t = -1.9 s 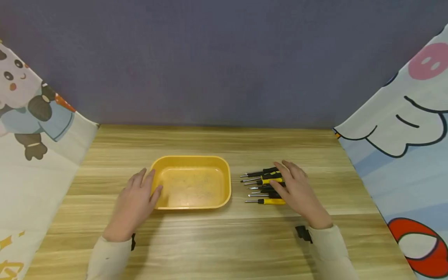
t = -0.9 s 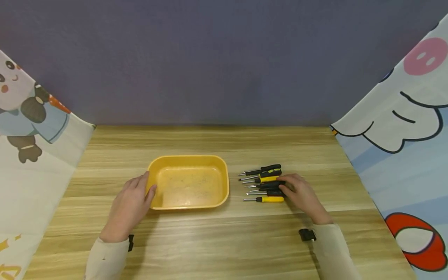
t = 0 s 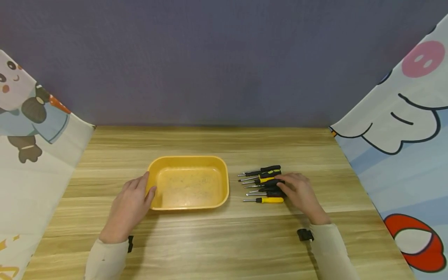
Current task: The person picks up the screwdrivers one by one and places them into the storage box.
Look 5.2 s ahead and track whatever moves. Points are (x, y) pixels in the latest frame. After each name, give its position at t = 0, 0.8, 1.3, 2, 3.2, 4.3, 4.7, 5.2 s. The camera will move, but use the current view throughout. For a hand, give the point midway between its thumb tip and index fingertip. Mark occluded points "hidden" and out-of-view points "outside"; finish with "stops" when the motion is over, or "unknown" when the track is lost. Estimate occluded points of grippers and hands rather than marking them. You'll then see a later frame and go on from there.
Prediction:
small black screwdriver: (270, 183) (243, 166) (203, 161) (180, 165) (179, 172) stops
right hand: (279, 182) (255, 166) (220, 156) (192, 160) (198, 167) (258, 181) (268, 193) (269, 202)

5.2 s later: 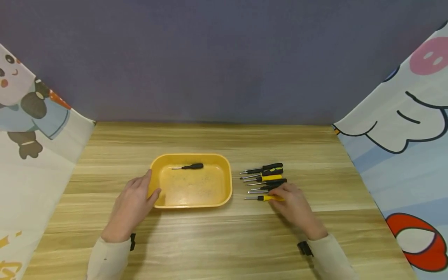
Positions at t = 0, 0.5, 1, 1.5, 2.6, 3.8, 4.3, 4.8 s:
yellow-handled screwdriver: (265, 198) (266, 199) (265, 196) (257, 181) (184, 163) (183, 171) (189, 172) (189, 172)
right hand: (272, 200) (271, 201) (269, 198) (261, 182) (189, 165) (194, 171) (198, 168) (227, 173)

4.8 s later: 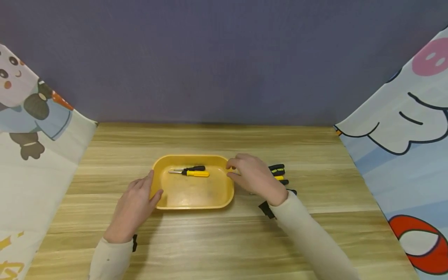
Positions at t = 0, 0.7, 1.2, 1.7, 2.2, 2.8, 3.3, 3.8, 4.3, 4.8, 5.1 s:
large black screwdriver: (292, 192) (292, 192) (292, 192) (276, 193) (276, 195) (278, 194) (274, 222) (269, 223) (267, 210) (246, 179) (215, 169)
right hand: (229, 174) (277, 184) (281, 194) (280, 195) (279, 196) (279, 195) (273, 215) (273, 228) (271, 213) (252, 182) (222, 171)

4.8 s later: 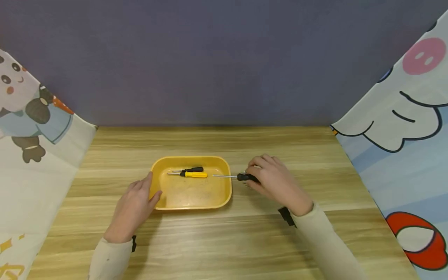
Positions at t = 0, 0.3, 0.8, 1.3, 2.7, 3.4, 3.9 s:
large black screwdriver: (240, 177) (210, 167) (183, 170) (184, 180) stops
right hand: (249, 181) (219, 171) (192, 173) (190, 180) (215, 174) (262, 174) (274, 178)

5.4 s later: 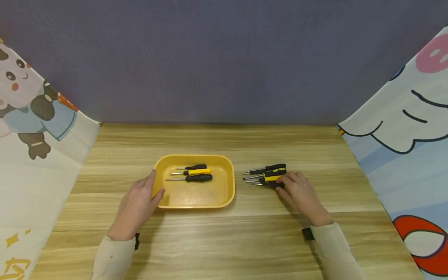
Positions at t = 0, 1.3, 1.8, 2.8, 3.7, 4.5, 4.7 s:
short black screwdriver: (268, 184) (199, 159) (183, 167) (188, 174) stops
right hand: (281, 187) (213, 159) (192, 167) (196, 167) (243, 170) (286, 182) (286, 184)

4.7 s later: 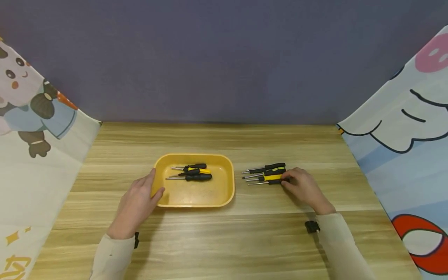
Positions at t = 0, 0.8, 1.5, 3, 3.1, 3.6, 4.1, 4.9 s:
slim black screwdriver: (270, 182) (271, 183) (265, 172) (187, 163) (187, 164) (188, 168) (187, 173) (185, 176)
right hand: (285, 183) (285, 183) (276, 173) (198, 161) (198, 162) (200, 165) (203, 161) (247, 165)

